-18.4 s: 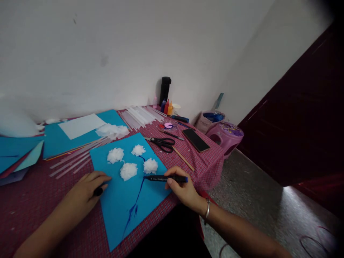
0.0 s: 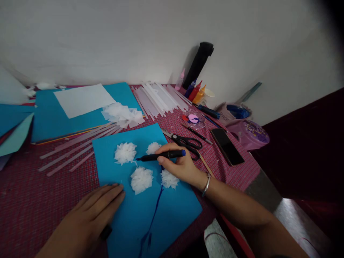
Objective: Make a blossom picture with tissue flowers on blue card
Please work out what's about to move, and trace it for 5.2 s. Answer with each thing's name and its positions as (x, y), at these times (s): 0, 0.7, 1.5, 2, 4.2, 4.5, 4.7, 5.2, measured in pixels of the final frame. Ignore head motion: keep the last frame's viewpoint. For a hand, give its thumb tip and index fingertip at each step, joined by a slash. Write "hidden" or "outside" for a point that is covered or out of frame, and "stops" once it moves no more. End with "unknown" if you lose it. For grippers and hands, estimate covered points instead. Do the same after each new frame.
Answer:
black marker with blue end: (161, 156) (159, 156) (158, 154) (162, 159) (157, 153) (160, 157) (169, 150) (173, 208)
black marker cap: (106, 232) (106, 233) (107, 233) (107, 233) hidden hidden (106, 236) (113, 220)
right hand: (157, 158)/(156, 157) (157, 158)/(155, 156) (155, 156)/(153, 155) (159, 158)/(159, 160) (157, 154)/(155, 154) (158, 154)/(158, 156) (168, 156)/(164, 149) (167, 212)/(166, 212)

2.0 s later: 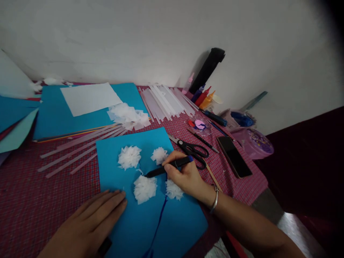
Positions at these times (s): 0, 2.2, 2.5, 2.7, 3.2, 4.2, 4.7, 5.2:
black marker with blue end: (169, 167) (164, 160) (167, 165) (179, 159) (179, 225) (190, 246) (183, 221) (181, 213)
black marker cap: (105, 246) hidden hidden (104, 250) (111, 229) (107, 243) (108, 231) (103, 233)
right hand: (166, 165)/(165, 168) (163, 161)/(161, 161) (166, 162)/(165, 163) (177, 165)/(173, 158) (173, 228)/(172, 229) (184, 238)/(182, 246) (177, 223)/(177, 222) (175, 213)/(176, 214)

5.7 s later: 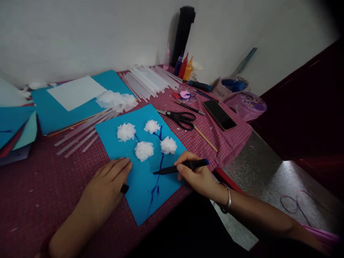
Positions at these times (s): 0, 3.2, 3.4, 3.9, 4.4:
black marker with blue end: (181, 168) (207, 101) (182, 146) (170, 147) (172, 158)
right hand: (175, 166)/(176, 168) (213, 93)/(212, 105) (189, 132)/(186, 138) (169, 145)/(170, 144) (170, 156)/(172, 155)

